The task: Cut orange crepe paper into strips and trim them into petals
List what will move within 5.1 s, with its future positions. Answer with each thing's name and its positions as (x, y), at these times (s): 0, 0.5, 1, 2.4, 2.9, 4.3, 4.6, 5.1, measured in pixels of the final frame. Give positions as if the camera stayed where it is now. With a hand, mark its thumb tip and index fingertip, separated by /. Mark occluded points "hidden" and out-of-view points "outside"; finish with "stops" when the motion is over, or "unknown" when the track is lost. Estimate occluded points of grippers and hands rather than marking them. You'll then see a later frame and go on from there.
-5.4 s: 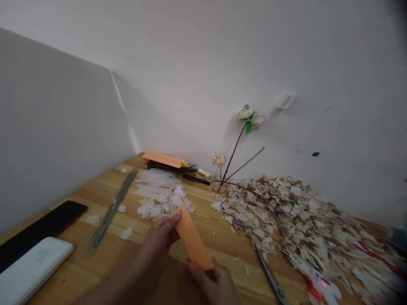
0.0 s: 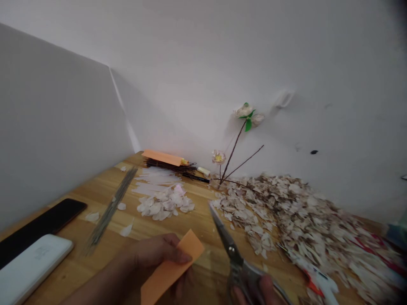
orange paper strip: (170, 269) (179, 240) (191, 253) (219, 258) (218, 257) (211, 263) (208, 266) (207, 266)
orange paper strip: hidden hidden (180, 254) (171, 176) (167, 177) stops
left hand: (191, 255)/(192, 283) (186, 217)/(191, 227) (196, 234)/(202, 237) (172, 159)/(166, 152) (215, 282)/(228, 248) (209, 256)/(205, 248) (210, 257)/(201, 252) (207, 258)/(198, 251)

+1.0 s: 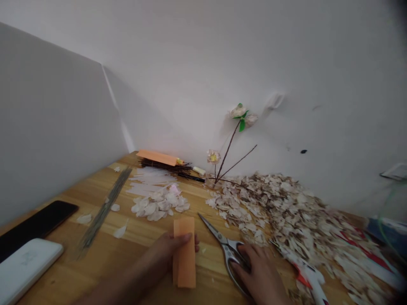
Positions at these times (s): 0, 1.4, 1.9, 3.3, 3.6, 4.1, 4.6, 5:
orange paper strip: (186, 252) (213, 256) (212, 255) (205, 262) (202, 264) stops
orange paper strip: (176, 254) (166, 176) (162, 177) stops
left hand: (192, 234)/(197, 237) (167, 160)/(161, 152) (209, 280)/(222, 246) (204, 254)/(200, 247) (205, 256)/(196, 251) (202, 257)/(193, 250) (203, 256)/(194, 251) (196, 244)/(192, 230)
right hand: (236, 259)/(235, 249) (215, 257)/(214, 266) (213, 261)/(210, 271) (207, 262)/(210, 275) (205, 267)/(210, 279) (207, 264)/(213, 277) stops

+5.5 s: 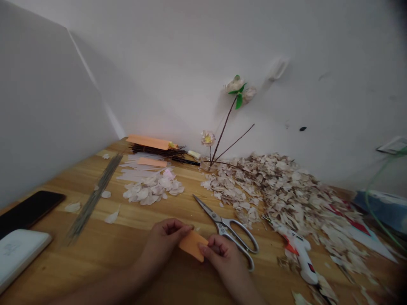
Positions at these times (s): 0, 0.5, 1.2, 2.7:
orange paper strip: (193, 245) (198, 236) (203, 230) (192, 225)
left hand: (193, 225)/(190, 230) (193, 226)/(190, 234) (195, 226)/(194, 231) (192, 215)/(189, 218)
right hand: (199, 242)/(208, 253) (204, 238)/(210, 250) (210, 234)/(214, 247) (206, 241)/(209, 231)

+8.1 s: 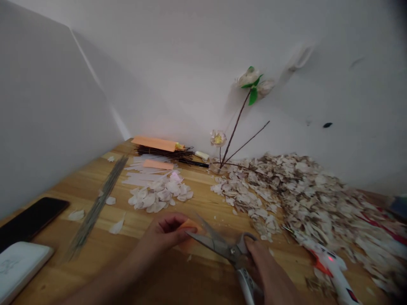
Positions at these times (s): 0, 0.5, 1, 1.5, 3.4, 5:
right hand: (248, 294)/(244, 245) (239, 294)/(240, 245) (242, 302)/(238, 247) outside/(238, 249) (245, 297)/(239, 263) (250, 300)/(235, 251)

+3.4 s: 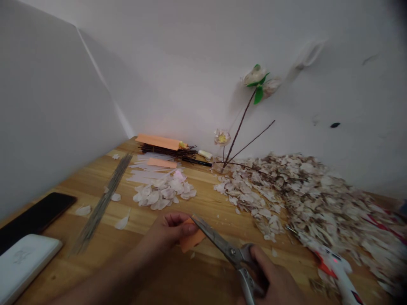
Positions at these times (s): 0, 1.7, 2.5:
right hand: (248, 294)/(241, 261) (252, 298)/(238, 249) (250, 294)/(240, 260)

